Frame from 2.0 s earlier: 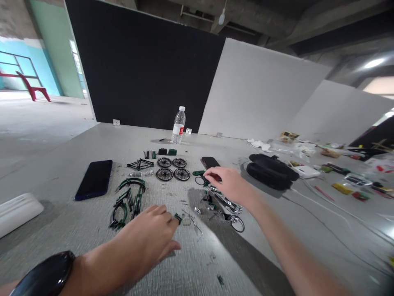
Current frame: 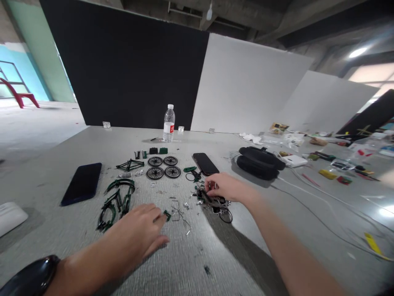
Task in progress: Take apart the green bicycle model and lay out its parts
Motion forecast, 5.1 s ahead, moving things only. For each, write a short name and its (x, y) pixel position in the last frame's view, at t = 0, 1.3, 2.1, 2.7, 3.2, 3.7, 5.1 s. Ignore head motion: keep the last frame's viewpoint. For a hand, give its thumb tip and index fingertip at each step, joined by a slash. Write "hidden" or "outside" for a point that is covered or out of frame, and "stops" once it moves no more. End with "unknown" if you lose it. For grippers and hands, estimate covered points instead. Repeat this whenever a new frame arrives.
right hand: (210, 194)/(210, 194) (195, 191)/(196, 192) (171, 193)/(162, 191) (182, 195)/(173, 199) (191, 193)/(186, 198) (209, 173)/(204, 174) (215, 194)/(216, 194)

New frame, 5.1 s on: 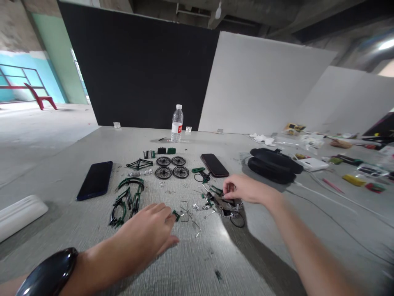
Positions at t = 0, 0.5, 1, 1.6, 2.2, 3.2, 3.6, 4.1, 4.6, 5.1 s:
small silver metal fitting: hidden hidden hidden (218, 199) (183, 208) (188, 200) (180, 177) (171, 192) (171, 186) (162, 184)
right hand: (225, 196)/(226, 196) (221, 208)/(223, 206) (220, 194)/(223, 196) (219, 199)/(221, 199) (186, 203)/(184, 209) (188, 195)/(187, 200) (183, 177)/(180, 179) (184, 192)/(172, 191) (185, 188)/(173, 185) (213, 169)/(207, 171)

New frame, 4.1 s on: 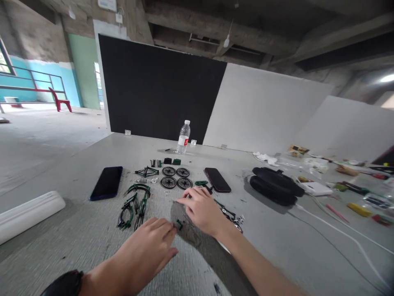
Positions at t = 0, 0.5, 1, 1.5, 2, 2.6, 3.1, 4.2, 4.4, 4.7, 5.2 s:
small silver metal fitting: (176, 201) (175, 196) (168, 193) (168, 193) (168, 193) (168, 193) hidden hidden hidden hidden hidden
tiny silver metal piece: hidden hidden hidden (212, 206) (203, 199) (178, 203) (176, 200) (178, 196) (177, 196) (181, 194) hidden
left hand: (175, 248)/(175, 241) (174, 250)/(174, 245) (174, 250)/(176, 240) (174, 250)/(177, 240) (175, 250)/(176, 241) (174, 249)/(176, 239) (171, 213)/(173, 209) (169, 201)/(171, 200) stops
right hand: (187, 203)/(176, 201) (188, 200)/(176, 195) (215, 184)/(210, 185) (214, 204)/(214, 207) (204, 198)/(203, 203) (187, 206)/(180, 206) (187, 203)/(178, 202) (187, 200)/(179, 197) (187, 200)/(179, 197) (191, 197)/(184, 196) (203, 189)/(192, 189)

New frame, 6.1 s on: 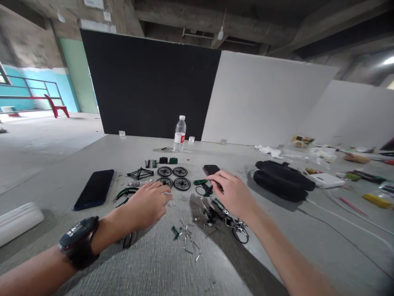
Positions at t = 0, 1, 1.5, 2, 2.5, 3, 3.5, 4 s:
tiny silver metal pin: hidden hidden (209, 196) (196, 194) (175, 202) (174, 200) stops
left hand: (164, 204)/(171, 201) (167, 206)/(167, 210) (163, 209)/(162, 215) (163, 208)/(165, 213) (163, 211)/(163, 212) (161, 209)/(165, 211) (162, 206)/(164, 207) (160, 204)/(164, 204)
right hand: (216, 181)/(205, 181) (222, 184)/(215, 186) (213, 194)/(211, 198) (200, 192)/(198, 198) (183, 203)/(180, 204) stops

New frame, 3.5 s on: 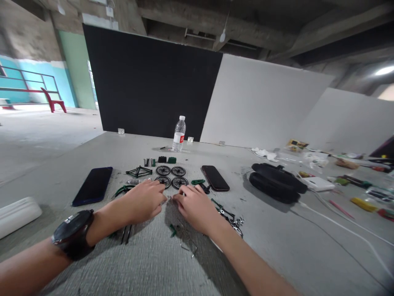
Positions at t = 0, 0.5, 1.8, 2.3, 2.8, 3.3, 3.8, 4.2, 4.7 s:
right hand: (179, 202)/(175, 201) (180, 202)/(176, 201) (186, 194)/(181, 196) (187, 193)/(183, 195) (223, 183)/(217, 186) (224, 197)/(222, 198) (213, 203)/(212, 203) (216, 203)/(215, 203) (213, 208)/(212, 208)

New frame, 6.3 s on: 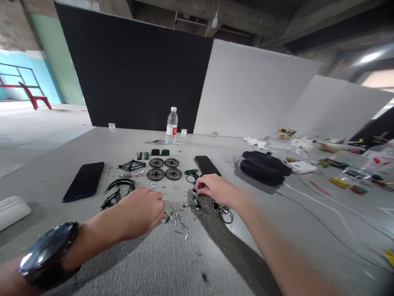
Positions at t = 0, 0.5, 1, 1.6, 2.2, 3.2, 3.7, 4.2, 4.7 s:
small silver metal clip: (197, 192) (199, 190) (195, 189) (171, 177) (169, 175) (166, 181) (163, 186) stops
right hand: (199, 191)/(199, 194) (202, 189)/(203, 191) (197, 187)/(199, 192) (173, 174)/(173, 179) (174, 174)/(169, 177) (171, 179)/(165, 183) (172, 183)/(164, 187) stops

